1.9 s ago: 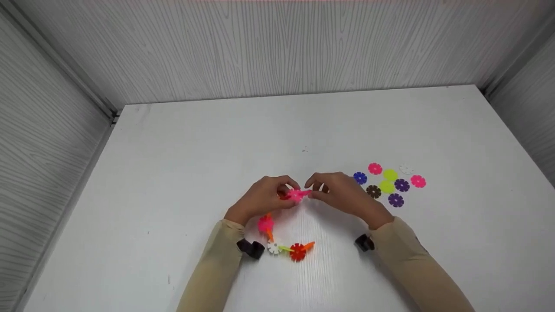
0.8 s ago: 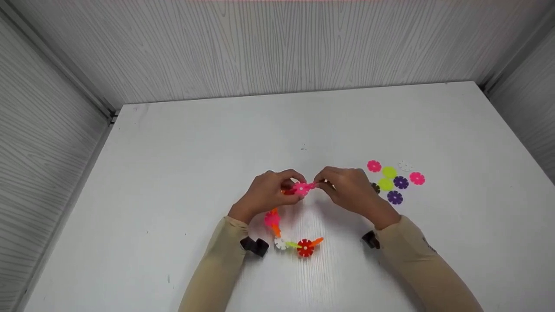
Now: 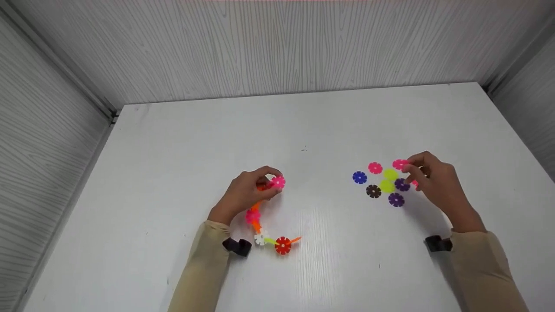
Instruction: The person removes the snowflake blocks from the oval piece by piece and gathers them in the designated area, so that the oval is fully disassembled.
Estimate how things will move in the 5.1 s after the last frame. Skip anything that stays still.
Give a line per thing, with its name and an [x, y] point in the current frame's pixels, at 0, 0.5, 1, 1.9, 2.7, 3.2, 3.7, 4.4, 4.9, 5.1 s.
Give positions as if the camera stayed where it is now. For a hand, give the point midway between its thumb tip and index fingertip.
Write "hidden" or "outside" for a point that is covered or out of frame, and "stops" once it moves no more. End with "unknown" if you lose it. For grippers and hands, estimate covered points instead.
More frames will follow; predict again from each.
pink snowflake block: [401, 165] [391, 166] [373, 182] [361, 192] [354, 192] stops
pink snowflake block: [277, 183] [282, 185] [283, 186] [285, 187] [285, 189] [292, 193] [293, 195] [296, 196] stops
red snowflake block: [267, 185] [272, 188] [273, 189] [274, 189] [275, 192] [281, 193] [282, 194] [286, 195] stops
orange snowflake block: [261, 187] [265, 189] [267, 191] [267, 191] [267, 192] [271, 193] [272, 194] stops
left hand: [277, 180] [280, 183] [280, 184] [282, 185] [279, 186] [284, 190] [281, 191] [282, 193] stops
right hand: [401, 162] [390, 162] [373, 176] [360, 187] [356, 184] [345, 183] [329, 184] [299, 193] [293, 196] [293, 194]

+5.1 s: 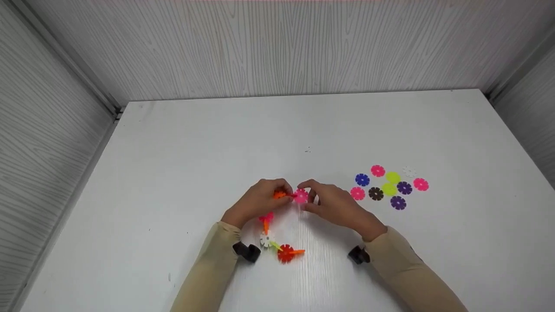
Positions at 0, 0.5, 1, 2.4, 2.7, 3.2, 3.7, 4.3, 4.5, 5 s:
pink snowflake block: [301, 197] [303, 201] [356, 186] [384, 195] [382, 200] [376, 207] [372, 207] stops
right hand: [296, 195] [301, 199] [352, 184] [379, 192] [378, 198] [372, 206] [367, 205] [343, 197] [327, 198] [306, 197]

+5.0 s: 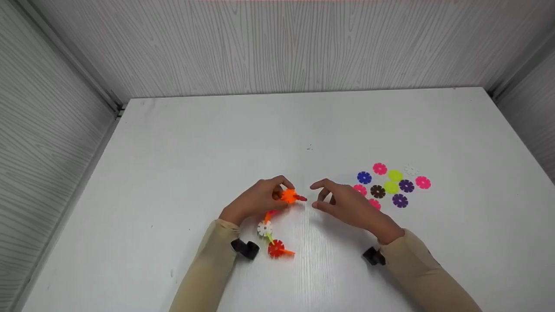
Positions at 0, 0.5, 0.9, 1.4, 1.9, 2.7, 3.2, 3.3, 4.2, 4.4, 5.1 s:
red snowflake block: [301, 198] [302, 196] [303, 197] [323, 184] [388, 174] [385, 184] [389, 188] [390, 189] [390, 210] stops
orange snowflake block: [289, 197] [290, 196] [292, 197] [290, 192] [282, 186] [285, 189] stops
right hand: [308, 195] [299, 199] [300, 196] [335, 180] [386, 172] [384, 179] [388, 183] [388, 185] [388, 202] [388, 205] [385, 201]

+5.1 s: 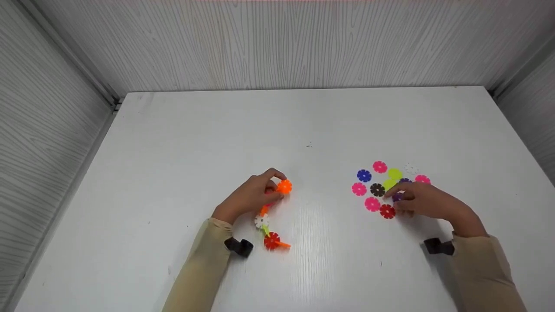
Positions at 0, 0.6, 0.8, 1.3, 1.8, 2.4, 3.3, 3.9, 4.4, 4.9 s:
chain of multicolored snowflake blocks: [261, 221] [261, 219] [262, 219] [261, 218] [262, 218] [266, 219] [270, 218] [273, 218] [276, 217] [269, 210]
orange snowflake block: [284, 186] [291, 191] [292, 192] [294, 196] [296, 197] [301, 198] [305, 197] [310, 195] [315, 194] [344, 179]
orange snowflake block: hidden hidden hidden hidden hidden hidden [294, 197] [299, 195] [303, 194] [285, 178]
left hand: [280, 185] [284, 187] [284, 188] [285, 190] [284, 193] [288, 196] [293, 196] [297, 193] [300, 192] [277, 177]
right hand: [385, 199] [365, 187] [349, 187] [317, 186] [304, 191] [298, 195] [300, 195] [306, 194] [310, 193] [349, 179]

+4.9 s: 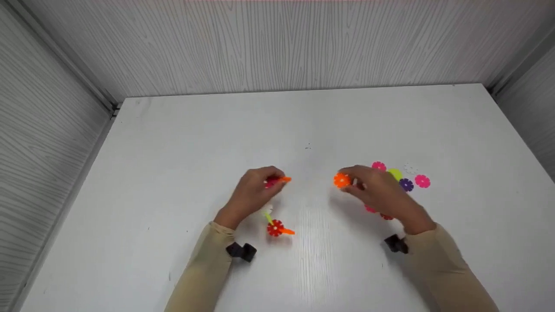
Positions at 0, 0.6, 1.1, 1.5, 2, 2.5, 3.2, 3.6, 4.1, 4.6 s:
chain of multicolored snowflake blocks: [268, 212] [256, 211] [267, 210] [273, 212] stops
orange snowflake block: [343, 180] [400, 177] [384, 182] [391, 184] [419, 189] [420, 200] stops
orange snowflake block: [284, 180] [274, 181] [290, 183] [294, 181] [295, 183] [299, 184] [301, 189] [303, 188] stops
left hand: [276, 180] [272, 180] [287, 182] [287, 183] [287, 181] [287, 184] [289, 186] [290, 185] stops
right hand: [348, 180] [396, 176] [381, 180] [388, 182] [412, 186] [415, 196] [413, 189] [378, 177] [334, 175] [311, 182]

